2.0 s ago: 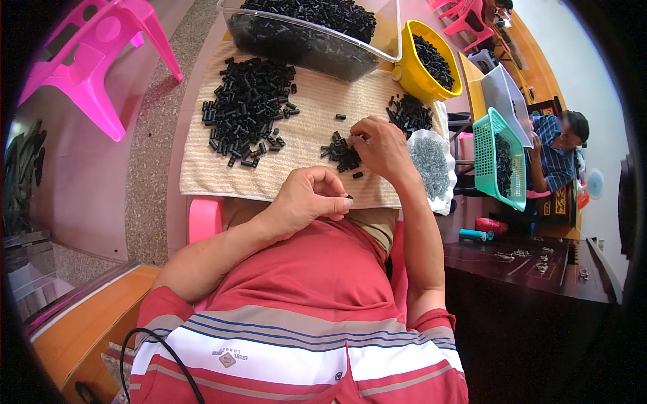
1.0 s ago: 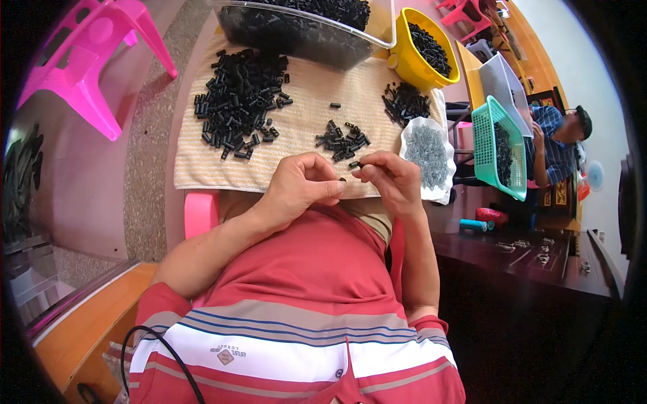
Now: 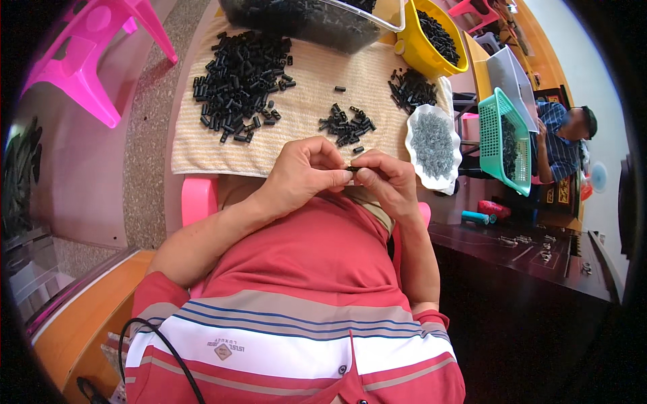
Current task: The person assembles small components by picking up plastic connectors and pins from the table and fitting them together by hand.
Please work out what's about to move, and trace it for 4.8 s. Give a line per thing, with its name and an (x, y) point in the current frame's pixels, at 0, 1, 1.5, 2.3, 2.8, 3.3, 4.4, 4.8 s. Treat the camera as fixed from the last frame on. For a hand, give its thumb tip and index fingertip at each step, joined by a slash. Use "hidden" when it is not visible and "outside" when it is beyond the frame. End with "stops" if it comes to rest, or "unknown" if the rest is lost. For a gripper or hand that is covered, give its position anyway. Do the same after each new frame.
small black plastic connector: (348, 169) (349, 176) (351, 181) (349, 176) (348, 175) (353, 174) hidden hidden
right hand: (358, 173)/(352, 165) (358, 176)/(352, 173) (360, 182)/(355, 180) (348, 190)/(357, 169) (346, 185)/(355, 167) (350, 182)/(358, 165) (381, 129)/(380, 114) (378, 132)/(376, 119)

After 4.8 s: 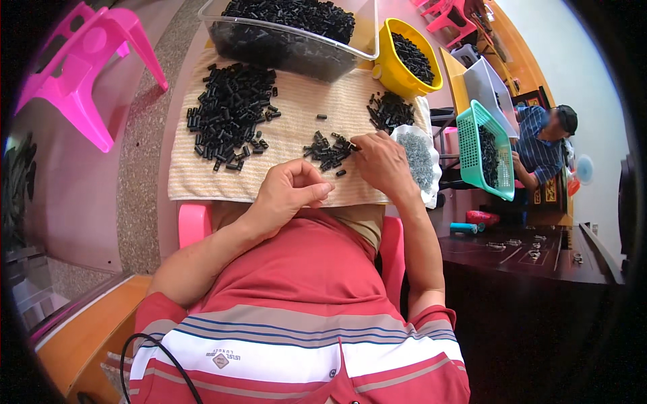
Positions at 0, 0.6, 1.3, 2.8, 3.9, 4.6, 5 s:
left hand: (327, 187)/(321, 186) (328, 187)/(322, 186) (328, 188)/(322, 186) (313, 170)/(308, 169) (305, 165)/(299, 163) (305, 163)/(298, 160) (302, 163)/(294, 160)
right hand: (359, 155)/(356, 142) (354, 157)/(356, 143) (350, 147)/(353, 140) (315, 165)/(313, 155) (331, 148)/(329, 145) (321, 154)/(319, 143) (324, 159)/(321, 150)

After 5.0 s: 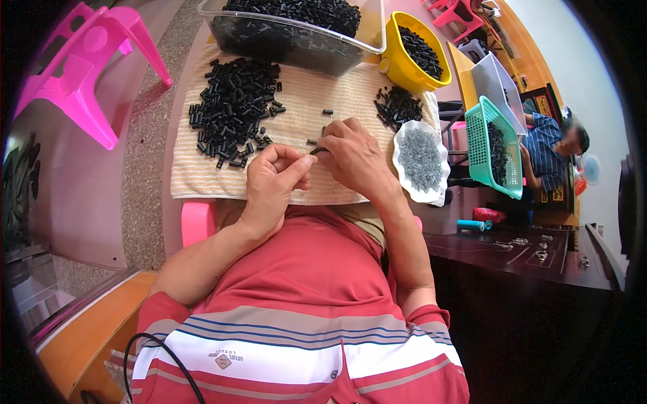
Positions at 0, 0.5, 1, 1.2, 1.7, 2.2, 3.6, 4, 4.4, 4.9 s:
small black plastic connector: (316, 150) (322, 158) (328, 166) hidden hidden hidden (334, 186) stops
left hand: (307, 160)/(300, 157) (313, 160)/(305, 159) (324, 170)/(323, 168) (327, 173)/(325, 168) (324, 175)/(321, 165) (328, 179)/(325, 173) (331, 190)/(329, 184) stops
right hand: (331, 156)/(327, 146) (337, 156)/(339, 146) (329, 173)/(331, 170) (331, 170)/(330, 168) (328, 190)/(332, 170) (329, 190)/(333, 173) (416, 173)/(418, 168) (417, 172)/(417, 166) (415, 171)/(416, 166) (414, 169)/(416, 160)

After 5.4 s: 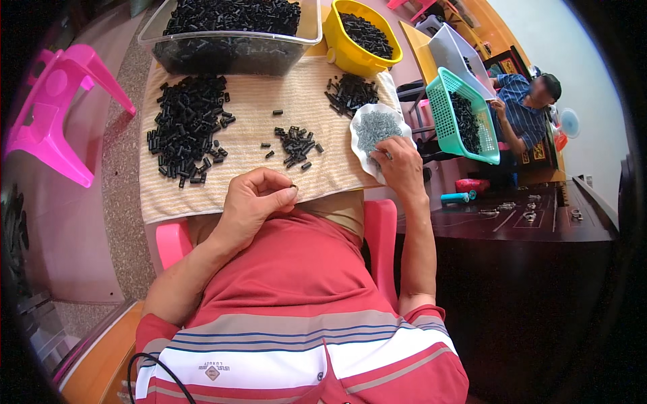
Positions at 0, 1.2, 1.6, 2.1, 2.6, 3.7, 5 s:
small black plastic connector: (294, 186) (293, 185) (293, 186) (295, 186) (304, 194) (278, 167) (260, 154)
small metal spring pin: hidden hidden hidden (378, 147) (310, 195) (281, 165) hidden
left hand: (293, 192)/(289, 186) (291, 191)/(288, 185) (291, 192)/(288, 186) (292, 191)/(289, 185) (300, 200)/(296, 187) (276, 175)/(270, 171) (257, 161)/(249, 158)
right hand: (377, 153)/(381, 147) (379, 148)/(386, 145) (382, 146)/(388, 144) (379, 150)/(381, 143) (313, 197)/(318, 191) (293, 165)/(289, 155) (285, 157)/(288, 151)

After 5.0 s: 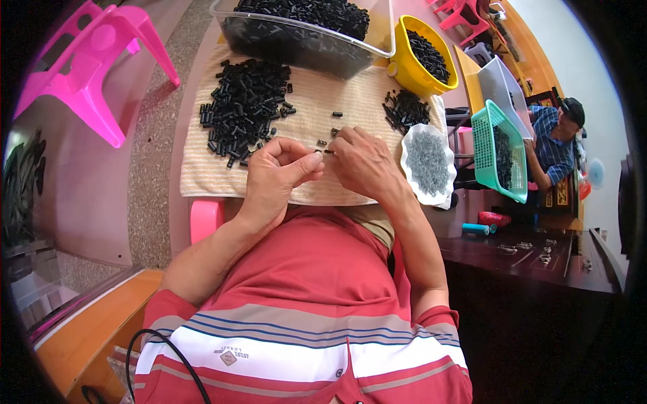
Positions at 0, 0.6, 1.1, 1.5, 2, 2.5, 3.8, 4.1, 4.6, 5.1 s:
small black plastic connector: (318, 150) (334, 170) (337, 180) (339, 191) (339, 185) (338, 181) hidden hidden hidden hidden
black plastic connector sleeve: (329, 151) (343, 167) (344, 179) (343, 191) (343, 185) (343, 183) hidden hidden hidden hidden
small black plastic connector: (370, 156) (370, 156) (370, 156) (370, 156) (370, 156) (370, 156) (370, 156) (370, 156) (371, 155) (342, 190)
left hand: (314, 157)/(306, 152) (331, 176)/(325, 169) (335, 185)/(329, 173) (335, 196)/(328, 187) (339, 191)/(330, 181) (335, 187)/(326, 177) (334, 184)/(327, 180) (330, 177)/(324, 174) (333, 181)/(327, 177) (337, 187)/(336, 180)
right hand: (336, 158)/(340, 153) (346, 174)/(345, 164) (344, 186)/(346, 178) (346, 192)/(344, 190) (346, 187)/(343, 179) (333, 194)/(342, 171) (444, 59)/(457, 51) (422, 113)/(424, 104) (371, 161)/(373, 147) (344, 198)/(349, 186)

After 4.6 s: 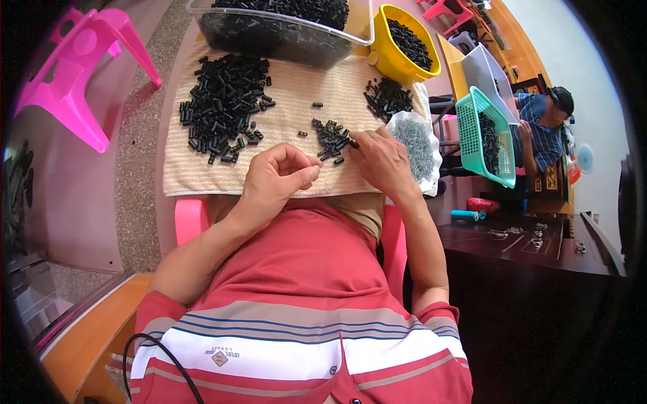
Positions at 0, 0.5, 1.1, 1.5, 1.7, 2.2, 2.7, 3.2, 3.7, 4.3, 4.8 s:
small black plastic connector: (354, 144) (326, 181) stops
small metal spring pin: hidden hidden hidden hidden hidden hidden hidden hidden hidden (412, 155) (396, 155)
left hand: (316, 172)/(309, 169) (319, 178)/(318, 171) (322, 191)/(319, 175) (321, 191)/(317, 176) (321, 188)/(320, 177) (324, 193)/(323, 183) stops
right hand: (354, 151)/(356, 136) (327, 189)/(332, 176) (327, 198)/(322, 184) (319, 209)/(319, 176) (338, 206)/(340, 182) (406, 166)/(411, 154) (408, 161)/(409, 158) (413, 159)/(413, 155) (415, 158)/(417, 157) (415, 159)/(416, 156) (401, 159)/(399, 151)

